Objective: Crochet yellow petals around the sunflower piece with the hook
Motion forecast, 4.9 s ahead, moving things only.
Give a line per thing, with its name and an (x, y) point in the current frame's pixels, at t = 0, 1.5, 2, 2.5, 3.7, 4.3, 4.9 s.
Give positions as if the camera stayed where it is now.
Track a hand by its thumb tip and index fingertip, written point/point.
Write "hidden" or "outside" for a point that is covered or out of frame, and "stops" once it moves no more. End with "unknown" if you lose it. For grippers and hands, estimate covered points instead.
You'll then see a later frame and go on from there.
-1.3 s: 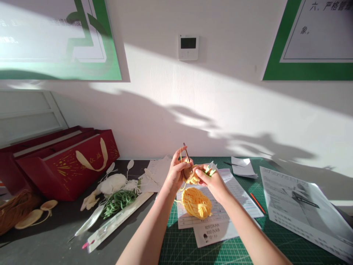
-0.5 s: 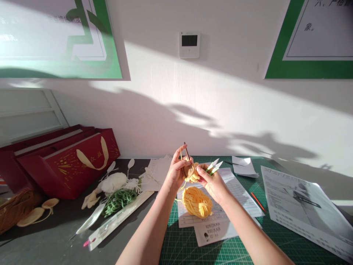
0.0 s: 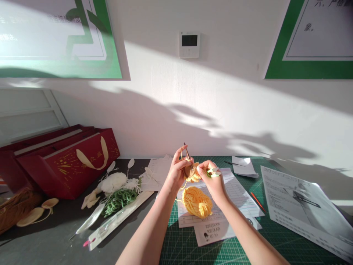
dark crochet hook: (187, 152) (187, 149) (186, 149) (186, 149) (182, 147) stops
crocheted sunflower piece: (192, 172) (191, 171) (190, 171) (190, 171) (186, 169) stops
green thread snips: (213, 172) (211, 172) (211, 172) (211, 171) (206, 171) stops
left hand: (188, 154)/(190, 149) (194, 159)/(190, 144) (194, 160)/(189, 144) (191, 159)/(188, 145) (189, 160)/(185, 143) (188, 159)/(183, 143) (189, 160)/(182, 142)
right hand: (198, 166)/(198, 168) (198, 166)/(197, 168) (198, 166)/(196, 167) (197, 167)/(197, 168) (199, 172)/(203, 172) stops

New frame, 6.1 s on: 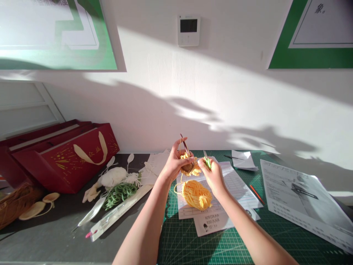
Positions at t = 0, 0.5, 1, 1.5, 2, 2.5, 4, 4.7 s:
dark crochet hook: (185, 144) (183, 141) (177, 140) (178, 142) (181, 144) (185, 146) (192, 154) (188, 149)
crocheted sunflower piece: (189, 165) (189, 163) (184, 160) (185, 161) (186, 164) (186, 168) (185, 177) (185, 171)
green thread snips: (207, 160) (206, 161) (208, 159) (207, 163) (206, 166) (207, 169) (206, 173) (208, 160)
left hand: (192, 153)/(187, 139) (196, 158)/(185, 137) (191, 154)/(179, 135) (186, 149)/(179, 136) (190, 155)/(183, 137) (188, 152)/(190, 143) (192, 158)/(197, 156) (188, 154)/(192, 148)
right hand: (199, 160)/(199, 160) (196, 162)/(196, 161) (197, 162)/(197, 162) (199, 164)/(202, 164) (199, 165)/(202, 166) (200, 171)/(200, 168) (198, 178)/(197, 174) (207, 159)/(204, 161)

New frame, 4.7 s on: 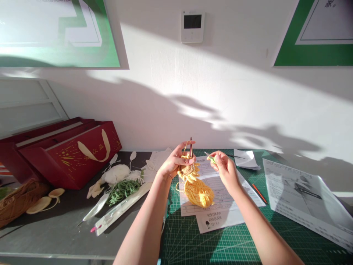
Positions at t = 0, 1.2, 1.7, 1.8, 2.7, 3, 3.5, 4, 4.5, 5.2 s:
dark crochet hook: (191, 147) (187, 140) (186, 141) (187, 141) (191, 142) stops
crocheted sunflower piece: (188, 169) (194, 164) (193, 163) (193, 163) (194, 165) stops
green thread snips: (211, 158) (233, 179) stops
left hand: (191, 152)/(196, 146) (198, 157)/(191, 136) (197, 154)/(190, 136) (198, 154)/(191, 137) (197, 152)/(194, 139) (196, 151)/(195, 140) (197, 152)/(193, 139) (199, 154)/(191, 138) (204, 159)/(193, 137) (202, 157)/(195, 138)
right hand: (210, 157)/(206, 159) (201, 164)/(204, 166) (202, 164)/(202, 161) (204, 164)/(203, 165) (203, 163)/(204, 166) (201, 160)/(203, 164) (202, 159)/(200, 159) (202, 159)/(201, 161) (201, 164)/(199, 166) (202, 162)/(200, 166)

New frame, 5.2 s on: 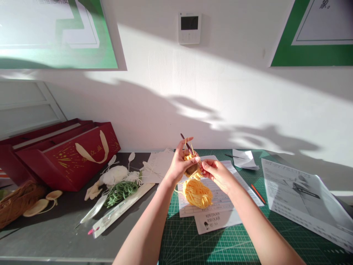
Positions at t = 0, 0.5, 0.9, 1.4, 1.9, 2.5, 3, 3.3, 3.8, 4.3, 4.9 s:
dark crochet hook: (187, 144) (188, 144) (189, 144) (193, 147) (196, 150) (191, 148) (196, 152) (194, 149) (188, 142) (188, 143) (184, 142)
left hand: (200, 158)/(193, 139) (198, 155)/(192, 139) (195, 152)/(194, 141) (195, 152)/(197, 147) (197, 155)/(201, 152) (192, 150)/(195, 146) (196, 153)/(200, 150) (195, 151)/(198, 149) (192, 152)/(192, 140) (192, 151)/(192, 140) (187, 147)/(187, 138)

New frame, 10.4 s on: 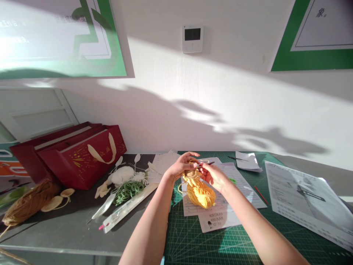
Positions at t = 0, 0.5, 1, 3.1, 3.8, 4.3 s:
dark crochet hook: (205, 164) (208, 164) (210, 163) hidden outside (131, 168)
left hand: (196, 160)/(200, 157) (196, 158)/(197, 154) (196, 159)/(195, 157) (1, 177)/outside outside (132, 175)/(132, 174)

